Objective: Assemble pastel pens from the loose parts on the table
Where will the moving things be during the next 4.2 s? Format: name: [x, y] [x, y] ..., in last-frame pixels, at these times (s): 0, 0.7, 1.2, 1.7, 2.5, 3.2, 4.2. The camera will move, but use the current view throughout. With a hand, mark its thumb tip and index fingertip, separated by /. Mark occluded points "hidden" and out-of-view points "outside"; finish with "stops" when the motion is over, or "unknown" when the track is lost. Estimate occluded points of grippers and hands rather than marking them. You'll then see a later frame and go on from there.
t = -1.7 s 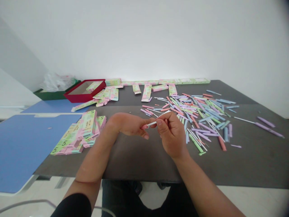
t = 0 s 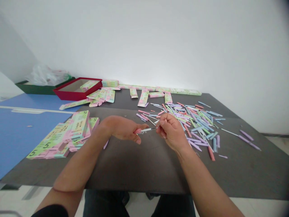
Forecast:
pink pen half with white refill: [143, 131] [144, 133] [144, 133] [145, 134] [145, 135] [146, 136] [145, 138]
pink pen barrel: hidden hidden hidden hidden [170, 133] [178, 133] [164, 137]
left hand: [139, 142]/[148, 130] [139, 144]/[149, 133] [140, 146]/[147, 134] [140, 147]/[145, 139] unknown
right hand: [160, 121]/[161, 124] [167, 126]/[168, 131] [166, 128]/[166, 132] [160, 132]/[159, 133] [170, 132]/[171, 127] [186, 132]/[188, 131] [168, 136]/[171, 135]

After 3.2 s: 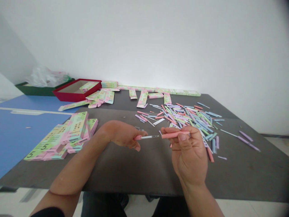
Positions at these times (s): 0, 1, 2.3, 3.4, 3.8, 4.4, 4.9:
pink pen half with white refill: [144, 137] [143, 139] [140, 141] [140, 143] stops
pink pen barrel: [175, 134] [161, 138] [152, 141] [151, 143] [154, 143] [149, 143] [152, 145]
right hand: [183, 133]/[185, 132] [165, 138]/[169, 136] [147, 150]/[154, 125] [149, 143]/[155, 148] [148, 150]/[148, 134] [152, 141]/[153, 145] [153, 146]/[153, 145]

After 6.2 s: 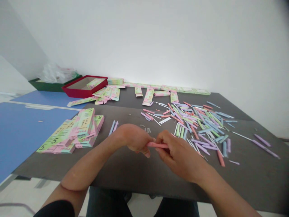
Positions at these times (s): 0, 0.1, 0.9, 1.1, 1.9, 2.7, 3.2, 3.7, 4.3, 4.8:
pink pen half with white refill: [149, 145] [149, 145] [150, 145] [152, 145] [154, 145] [152, 148] [153, 146] [152, 147] [154, 148] [154, 148]
pink pen barrel: [160, 146] [156, 146] [165, 146] [168, 145] [180, 147] [176, 149] [183, 149] [179, 152] [191, 152] [197, 152]
left hand: [148, 158]/[151, 152] [148, 158]/[152, 151] [148, 158]/[150, 151] [148, 157]/[150, 151] [147, 158]/[149, 152] [146, 159]/[147, 160] [148, 159]/[150, 154] [148, 161]/[152, 154] [148, 161]/[152, 151] [147, 159]/[152, 150]
right hand: [156, 149]/[157, 146] [155, 146]/[159, 150] [168, 149]/[166, 150] [171, 147]/[167, 145] [180, 147]/[176, 143] [177, 149]/[171, 147] [183, 151]/[176, 145] [181, 153]/[176, 149] [192, 153]/[189, 149] [202, 153]/[197, 148]

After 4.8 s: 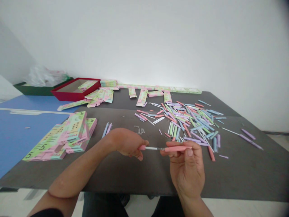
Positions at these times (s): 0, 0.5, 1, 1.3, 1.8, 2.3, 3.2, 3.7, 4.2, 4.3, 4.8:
pink pen half with white refill: [147, 148] [146, 146] [145, 145] [145, 147] [145, 146] [146, 146] [145, 144] [139, 133] [137, 129] stops
pink pen barrel: [177, 148] [190, 144] [159, 140] [159, 140] [153, 139] [152, 137] [152, 133] stops
small metal spring: [160, 149] [159, 146] [158, 146] [158, 147] [159, 147] [159, 146] [158, 143] [151, 131] hidden hidden hidden
left hand: [140, 160]/[146, 150] [139, 157]/[145, 145] [138, 157]/[144, 146] [138, 157]/[144, 147] [139, 157]/[145, 145] [140, 156]/[144, 145] [139, 153]/[141, 144] [134, 142]/[140, 130] [135, 140]/[138, 132] [135, 140]/[136, 134] [136, 141]/[136, 136]
right hand: [190, 150]/[186, 146] [199, 135]/[193, 137] [160, 138]/[159, 139] [159, 141]/[158, 142] [156, 142]/[156, 142] [158, 140]/[156, 136] [167, 110]/[167, 111] [165, 110]/[164, 111] [162, 115]/[161, 114] [162, 116]/[160, 115] [163, 117]/[162, 118]

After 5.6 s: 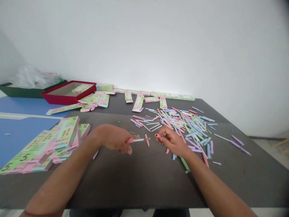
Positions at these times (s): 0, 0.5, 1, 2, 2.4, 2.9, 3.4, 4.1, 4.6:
pink pen half with white refill: [135, 140] [135, 141] [134, 143] [137, 143] [138, 144] [139, 147] [139, 149] [135, 151] [136, 153]
pink pen barrel: [158, 136] [163, 140] [162, 141] [163, 139] [161, 140] [159, 146] [154, 148] [148, 151] [148, 152]
small metal spring: [146, 139] [145, 140] [145, 142] [150, 142] [149, 144] hidden hidden hidden hidden
left hand: [129, 153]/[133, 151] [130, 153]/[135, 151] [129, 153]/[136, 148] [132, 156]/[136, 151] [133, 156]/[134, 153] [133, 159]/[135, 153] [135, 161]/[138, 153] [135, 164]/[139, 156] [136, 165]/[138, 158]
right hand: [160, 138]/[158, 138] [163, 139]/[161, 139] [163, 140]/[161, 139] [171, 139]/[169, 136] [170, 141]/[167, 138] [169, 149]/[165, 145] [162, 150]/[159, 148] [154, 155]/[152, 152] [150, 155]/[151, 156]

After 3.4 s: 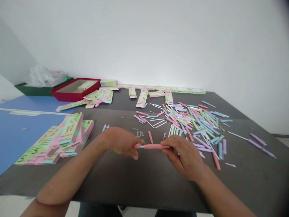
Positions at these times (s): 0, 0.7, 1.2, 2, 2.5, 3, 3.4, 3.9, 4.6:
pink pen barrel: [155, 146] [149, 149] [150, 151] [151, 151] [151, 152] [152, 152] [156, 153] [162, 147] [167, 141]
left hand: [135, 159]/[140, 151] [136, 162]/[141, 153] [137, 163]/[140, 155] [138, 165]/[142, 155] [139, 164]/[141, 155] [139, 166]/[142, 157] [139, 166]/[142, 156] [138, 164]/[139, 156] [135, 158]/[136, 154]
right hand: [164, 150]/[161, 147] [155, 154]/[153, 151] [151, 154]/[153, 154] [149, 160]/[151, 150] [150, 152]/[153, 154] [155, 156]/[155, 155] [151, 164]/[150, 145] [160, 151]/[158, 147] [168, 144]/[164, 140]

